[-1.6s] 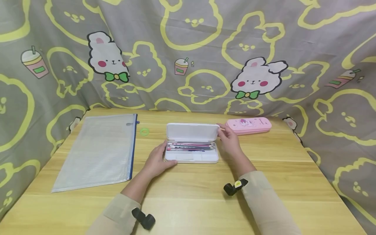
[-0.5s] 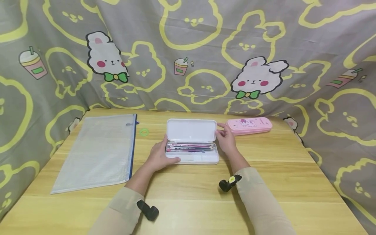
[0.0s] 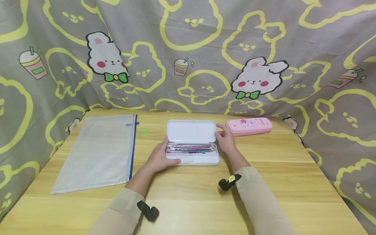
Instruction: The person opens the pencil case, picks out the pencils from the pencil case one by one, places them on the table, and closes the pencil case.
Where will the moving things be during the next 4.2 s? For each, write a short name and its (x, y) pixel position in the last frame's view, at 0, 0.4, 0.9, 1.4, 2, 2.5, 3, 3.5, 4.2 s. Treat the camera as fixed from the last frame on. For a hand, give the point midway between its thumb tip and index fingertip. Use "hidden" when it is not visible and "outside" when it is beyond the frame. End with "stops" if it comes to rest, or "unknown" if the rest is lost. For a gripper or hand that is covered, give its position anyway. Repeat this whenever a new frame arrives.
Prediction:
dark patterned pencil: hidden hidden hidden hidden hidden (193, 145) (211, 144) (251, 147) (258, 149)
right hand: (217, 129) (217, 129) (212, 139) (207, 150) (207, 151) (208, 149) (223, 148) (262, 150) (272, 155)

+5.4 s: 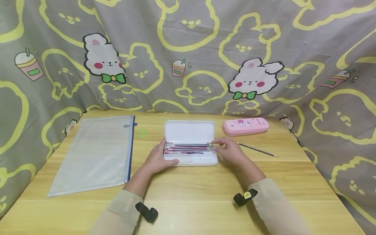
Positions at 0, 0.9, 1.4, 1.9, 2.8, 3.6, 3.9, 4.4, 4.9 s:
red pencil: hidden (190, 146) (191, 145) (207, 142) (253, 149) stops
right hand: (214, 146) (201, 150) (203, 149) (220, 147) (265, 156) (268, 158) (268, 158) (253, 152) (221, 147)

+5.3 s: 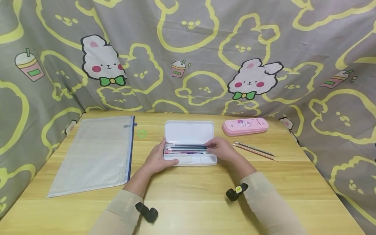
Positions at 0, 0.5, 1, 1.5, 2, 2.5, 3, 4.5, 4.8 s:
teal green pencil: hidden hidden (189, 147) (193, 145) (210, 145) (236, 152) (253, 155) hidden (255, 157)
right hand: (206, 149) (203, 150) (203, 149) (205, 149) (222, 151) (251, 157) (268, 161) (239, 153) (220, 150)

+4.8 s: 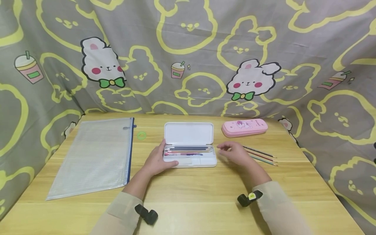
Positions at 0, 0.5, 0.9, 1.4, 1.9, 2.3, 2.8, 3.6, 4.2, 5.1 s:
dark blue pencil: hidden hidden (189, 147) (190, 147) (199, 146) (220, 147) (243, 153) (253, 160) stops
right hand: (219, 151) (203, 151) (202, 151) (202, 152) (213, 150) (234, 153) (257, 160) (269, 167) (266, 165) (216, 150)

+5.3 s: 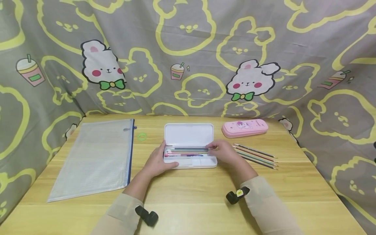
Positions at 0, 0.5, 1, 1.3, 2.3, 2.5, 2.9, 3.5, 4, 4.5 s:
light blue pencil: hidden hidden (189, 148) (189, 148) (191, 148) (195, 146) (216, 149) (246, 158) (253, 163) (253, 164)
right hand: (208, 151) (204, 152) (203, 152) (203, 152) (206, 151) (212, 150) (233, 154) (262, 165) (269, 170) (268, 171)

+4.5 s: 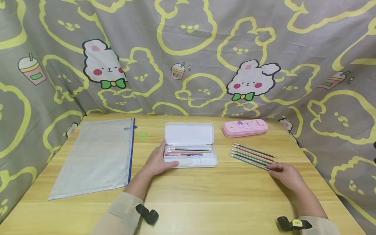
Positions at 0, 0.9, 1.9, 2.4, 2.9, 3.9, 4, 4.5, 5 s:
dark navy pencil: (190, 150) (190, 150) (190, 150) (191, 149) (193, 147) (236, 153) (240, 154) (250, 165) (252, 166)
right hand: (268, 171) (229, 151) (203, 151) (203, 151) (204, 150) (246, 159) (250, 161) (261, 170) (263, 172)

